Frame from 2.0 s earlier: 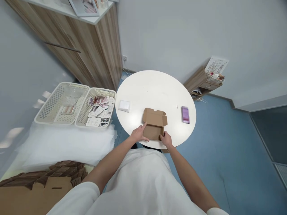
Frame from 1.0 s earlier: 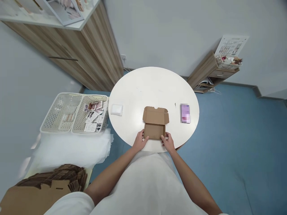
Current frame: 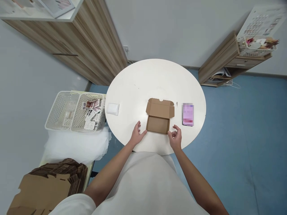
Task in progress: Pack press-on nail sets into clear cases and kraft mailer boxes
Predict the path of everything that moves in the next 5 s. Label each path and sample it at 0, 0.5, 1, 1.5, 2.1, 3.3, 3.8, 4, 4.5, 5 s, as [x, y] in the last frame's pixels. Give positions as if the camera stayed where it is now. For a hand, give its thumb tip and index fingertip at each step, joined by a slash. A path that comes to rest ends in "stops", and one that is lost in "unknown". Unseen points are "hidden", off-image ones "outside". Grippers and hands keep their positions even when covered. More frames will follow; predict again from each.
kraft mailer box: [158, 121] [158, 121] [158, 121] [158, 121] [158, 121] [158, 121] [158, 125] [157, 129] [157, 135] [156, 136]
white foam-wrapped packet: [113, 109] [113, 109] [116, 110] [126, 121] [158, 124] [157, 126] [157, 126] [157, 126] hidden hidden
left hand: [146, 130]/[140, 121] [117, 120]/[110, 112] [115, 114]/[115, 109] [119, 124]/[120, 121] [152, 129]/[154, 124] [144, 110]/[145, 109] [137, 115]/[148, 114] [137, 119]/[148, 116] [142, 130]/[150, 129] [151, 144]/[150, 136]
right hand: [169, 132]/[174, 126] [129, 122]/[135, 113] [114, 113]/[119, 110] [127, 124]/[129, 122] [162, 130]/[161, 128] [177, 115]/[175, 113] [181, 124]/[172, 117] [178, 127]/[170, 121] [180, 139]/[173, 130] [165, 148]/[166, 139]

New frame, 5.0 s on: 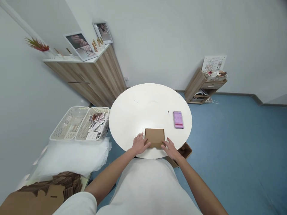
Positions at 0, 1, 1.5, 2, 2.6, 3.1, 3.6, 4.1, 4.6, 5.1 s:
kraft mailer box: [154, 138] [153, 138] [153, 137] [152, 138] [146, 138] [146, 140] [150, 143] [158, 146] [198, 161] [200, 153]
left hand: [150, 143]/[149, 139] [144, 141]/[143, 132] [143, 139]/[143, 132] [140, 135]/[142, 134] [135, 139]/[136, 134] [135, 147]/[136, 141] [140, 146]/[138, 137] [150, 144]/[150, 140] [194, 160]/[193, 155] [191, 159]/[188, 152]
right hand: [162, 146]/[163, 141] [164, 143]/[165, 134] [165, 138]/[163, 134] [165, 136]/[162, 137] [156, 141]/[156, 136] [149, 153]/[156, 145] [155, 155]/[165, 148] [165, 156]/[167, 147] [205, 172]/[207, 167] [200, 171]/[202, 164]

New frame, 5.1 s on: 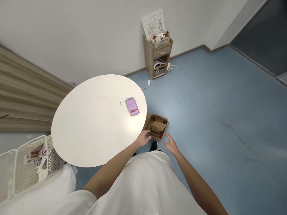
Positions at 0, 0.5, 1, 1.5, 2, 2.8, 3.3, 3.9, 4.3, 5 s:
card of dark press-on nails: hidden hidden hidden hidden hidden hidden [34, 166] [37, 165] [30, 171] [40, 166]
left hand: [151, 137]/[150, 131] [122, 148]/[123, 143] [89, 169]/[92, 162] [78, 185]/[80, 179] outside/[44, 209] [13, 197]/[20, 191] [28, 172]/[36, 167] [24, 173]/[35, 166] [13, 182]/[25, 174] [37, 172]/[39, 166]
right hand: [163, 141]/[165, 133] [141, 146]/[142, 141] [102, 162]/[104, 156] [89, 163]/[92, 159] [48, 190]/[56, 181] [25, 175]/[32, 169] [38, 164]/[41, 160] [42, 163]/[43, 158] [40, 167]/[42, 164] [48, 164]/[47, 160]

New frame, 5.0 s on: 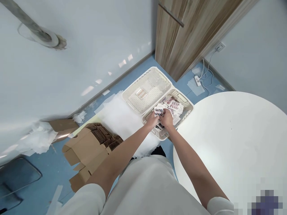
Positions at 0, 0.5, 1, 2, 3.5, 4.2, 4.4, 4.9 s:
card of dark press-on nails: [159, 111] [160, 115] [170, 161] [230, 209] [218, 186] [196, 162] [197, 163] [192, 151]
left hand: [158, 118]/[159, 111] [157, 122]/[160, 114] [167, 159]/[169, 148] [237, 211]/[231, 203] [214, 185]/[213, 178] [188, 165]/[192, 156] [188, 168]/[192, 158] [183, 158]/[188, 148]
right hand: [161, 117]/[163, 110] [160, 120]/[165, 112] [170, 172]/[180, 162] outside/[239, 212] [226, 196]/[224, 187] [198, 171]/[203, 163] [197, 178]/[202, 168] [189, 167]/[196, 156]

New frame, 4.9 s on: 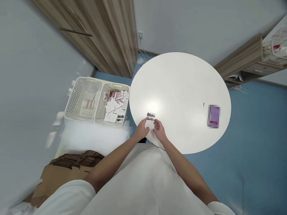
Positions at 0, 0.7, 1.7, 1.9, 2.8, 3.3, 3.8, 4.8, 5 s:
card of dark press-on nails: [151, 118] [139, 108] stops
clear plastic nail case: [88, 105] [88, 105] [88, 105] [88, 105] [88, 105] [88, 106] [88, 106] [125, 143] [142, 142]
left hand: [147, 128]/[147, 118] [137, 119]/[136, 109] [132, 135]/[131, 128] [125, 144]/[125, 137] [84, 135]/[83, 127] [87, 111]/[82, 106] [88, 110]/[85, 105] [118, 147]/[121, 138] [137, 148]/[140, 140]
right hand: [154, 130]/[155, 119] [143, 120]/[143, 110] [147, 128]/[147, 120] [142, 130]/[140, 122] [89, 122]/[92, 117] [84, 106]/[92, 101] [83, 106]/[90, 102] [125, 158]/[128, 143] [146, 157]/[149, 143]

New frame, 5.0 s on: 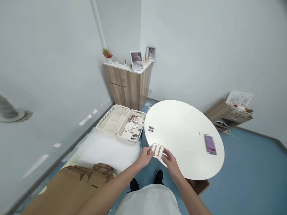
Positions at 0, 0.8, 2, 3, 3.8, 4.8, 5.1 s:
clear plastic nail case: [157, 150] [184, 147] [187, 143] [185, 143] [190, 145] stops
left hand: [154, 152]/[155, 149] [183, 147]/[180, 144] [186, 141]/[183, 141] [183, 138]/[182, 140] [189, 151]/[185, 137] [189, 153]/[185, 140] [189, 154]/[185, 140]
right hand: [163, 156]/[163, 149] [191, 151]/[191, 144] [195, 141]/[190, 138] [193, 148]/[192, 140] [193, 152]/[193, 142] [195, 155]/[194, 145] [195, 155]/[194, 145]

